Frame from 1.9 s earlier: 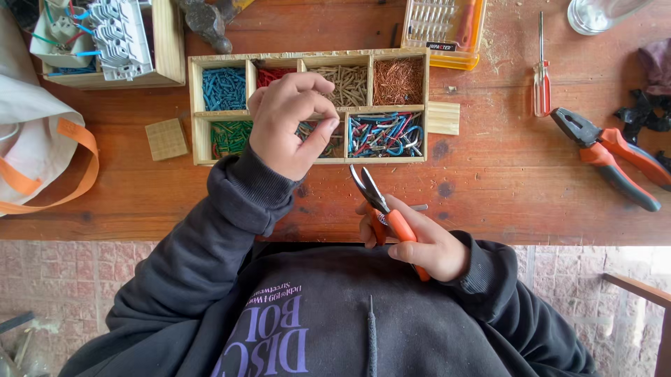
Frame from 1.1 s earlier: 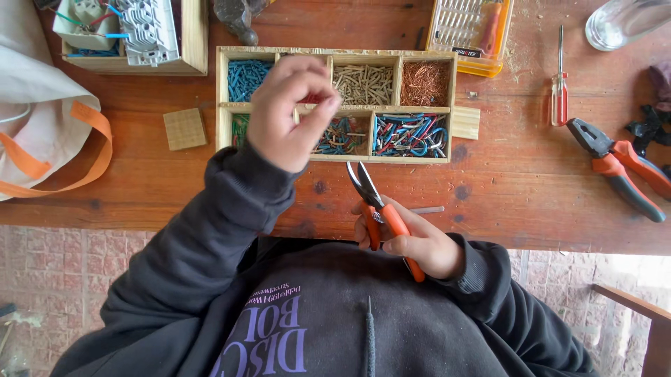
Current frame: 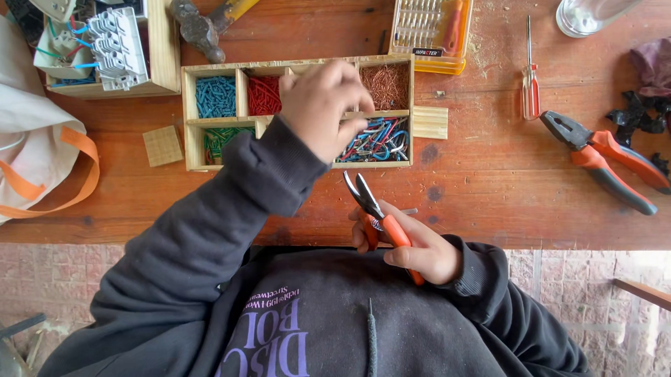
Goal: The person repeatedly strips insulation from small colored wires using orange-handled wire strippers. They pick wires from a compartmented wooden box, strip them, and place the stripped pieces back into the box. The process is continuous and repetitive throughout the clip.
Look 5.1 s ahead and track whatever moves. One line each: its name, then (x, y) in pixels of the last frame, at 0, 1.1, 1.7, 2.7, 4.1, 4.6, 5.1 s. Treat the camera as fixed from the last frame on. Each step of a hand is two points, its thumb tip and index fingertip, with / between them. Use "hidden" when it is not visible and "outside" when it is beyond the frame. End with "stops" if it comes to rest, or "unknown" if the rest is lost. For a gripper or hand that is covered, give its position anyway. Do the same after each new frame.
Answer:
orange-handled cutters: (381, 221) (358, 199) (336, 191) (329, 201) (367, 222) (367, 227) (366, 221)
short blue wire: hidden (322, 143) (305, 148) (297, 140) hidden hidden hidden
left hand: (366, 121)/(363, 114) (314, 143)/(309, 142) (299, 150)/(293, 151) (289, 141)/(281, 147) (373, 74)/(367, 78) (374, 148)/(374, 136) (360, 129)/(353, 130)
right hand: (386, 262)/(353, 221) (369, 227)/(329, 212) (345, 217)/(313, 207) (341, 228)/(306, 213) (382, 264)/(343, 239) (384, 270)/(346, 243) (380, 264)/(335, 227)

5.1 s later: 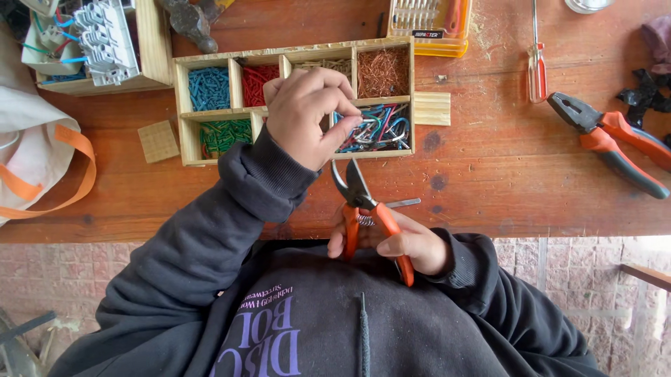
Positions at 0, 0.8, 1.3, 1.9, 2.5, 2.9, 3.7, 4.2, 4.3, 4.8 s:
orange-handled cutters: (366, 213) (335, 178) (329, 178) (324, 175) (328, 172) (324, 174) (317, 174) (327, 172) (326, 172) (319, 177)
short green wire: (366, 120) (294, 135) (289, 135) (292, 143) (296, 145) (293, 143) (293, 140) (299, 134) (302, 130) (293, 128)
left hand: (357, 118)/(350, 119) (275, 128)/(279, 141) (274, 129)/(274, 141) (286, 141)/(277, 153) (291, 151)/(281, 161) (286, 149)/(276, 160) (287, 148)/(275, 156) (294, 139)/(290, 133) (297, 137)/(296, 136) (287, 128)/(285, 131)
right hand: (381, 257)/(335, 220) (347, 198)/(310, 194) (329, 185)/(310, 194) (327, 198)/(299, 182) (317, 197)/(308, 174) (315, 199)/(305, 181) (313, 189)/(302, 199) (313, 189)/(309, 185) (315, 195)/(305, 181) (322, 203)/(295, 186)

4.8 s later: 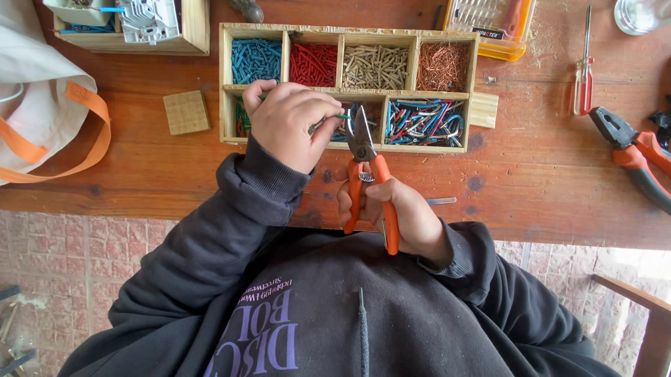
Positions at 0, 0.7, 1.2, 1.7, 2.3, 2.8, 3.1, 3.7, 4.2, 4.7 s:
orange-handled cutters: (367, 170) (373, 170) (392, 205) (423, 219) (382, 192) (365, 175) (367, 188) (411, 220) (409, 205) (391, 190)
short dark wire: hidden hidden hidden hidden (367, 123) (342, 124) hidden hidden hidden hidden
short red wire: hidden hidden hidden hidden hidden hidden hidden hidden (396, 133) (375, 124)
left hand: (337, 116)/(336, 118) (332, 112)/(328, 116) (352, 110)/(358, 104) (415, 115)/(412, 137) (347, 118)/(352, 125) (328, 125)/(330, 128) (325, 117)/(328, 115) (392, 134)/(398, 132) (392, 125)/(387, 124) (361, 124)/(358, 125)
right hand: (370, 196)/(337, 176) (377, 189)/(346, 185) (394, 243)/(356, 205) (424, 256)/(402, 232) (383, 214)/(353, 196) (353, 189)/(344, 187) (362, 214)/(343, 192) (406, 261)/(381, 222) (405, 239)/(386, 216) (389, 212)/(364, 194)

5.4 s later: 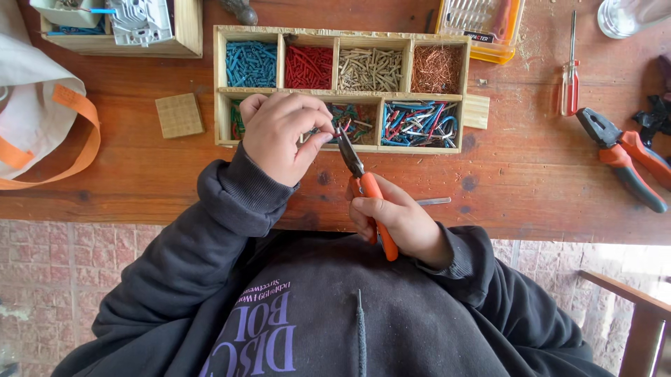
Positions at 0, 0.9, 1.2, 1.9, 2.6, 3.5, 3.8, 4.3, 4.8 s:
orange-handled cutters: (364, 184) (383, 205) (410, 208) (408, 207) (366, 183) (356, 186) stops
white wire piece: hidden hidden hidden (406, 128) (341, 135) (330, 143) (332, 141) stops
left hand: (328, 131)/(327, 136) (346, 129)/(342, 125) (399, 136)/(400, 124) (386, 125)/(382, 125) (316, 140)/(315, 145) (322, 143)/(320, 148) (321, 139)/(322, 145) (328, 143)/(324, 147) (327, 136)/(319, 143)
right hand: (352, 203)/(349, 201) (377, 240)/(354, 215) (406, 243)/(382, 216) (401, 236)/(381, 214) (355, 199)/(347, 195) (345, 204)/(343, 206) (343, 198)/(349, 207) (349, 201)/(338, 193) (353, 197)/(338, 194)

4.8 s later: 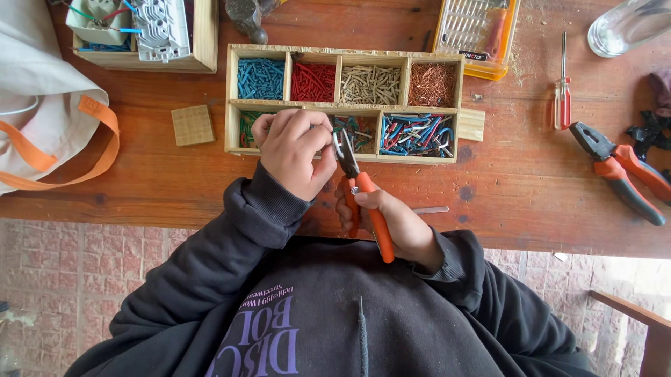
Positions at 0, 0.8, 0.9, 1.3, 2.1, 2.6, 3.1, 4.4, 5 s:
orange-handled cutters: (358, 186) (353, 179) (352, 179) (353, 188) (354, 187) (355, 186) (364, 190) (425, 214) (389, 210)
curved white wire piece: hidden hidden hidden hidden hidden hidden hidden (417, 130) (378, 140)
left hand: (331, 144)/(323, 151) (324, 142)/(315, 149) (324, 141)/(315, 150) (318, 138)/(311, 146) (321, 136)/(313, 144) (325, 146)/(315, 153) (320, 136)/(313, 143) (407, 124)/(406, 127) (353, 131)/(355, 131)
right hand: (354, 202)/(340, 199) (352, 185)/(334, 190) (353, 177)/(333, 190) (350, 200)/(336, 194) (350, 190)/(342, 203) (352, 188)/(340, 198) (369, 195)/(340, 194) (431, 246)/(385, 199) (396, 221)/(362, 201)

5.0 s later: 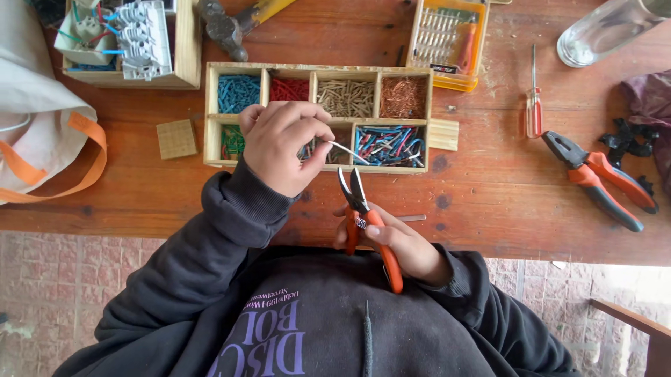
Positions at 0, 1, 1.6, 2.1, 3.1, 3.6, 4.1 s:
orange-handled cutters: (363, 219) (330, 194) (335, 196) (328, 196) (340, 203) (352, 218) (383, 225)
curved white wire piece: (349, 151) (308, 154) (304, 146) (309, 152) hidden hidden hidden
left hand: (325, 143)/(326, 143) (288, 154)/(283, 161) (287, 147)/(284, 154) (295, 153)/(291, 156) (298, 148)/(289, 148) (316, 141)/(313, 146) (382, 120)/(393, 129)
right hand: (367, 230)/(338, 210) (327, 199)/(312, 200) (341, 194)/(316, 196) (327, 199)/(310, 202) (345, 204)/(322, 197) (354, 223)/(330, 211) (386, 239)/(352, 216)

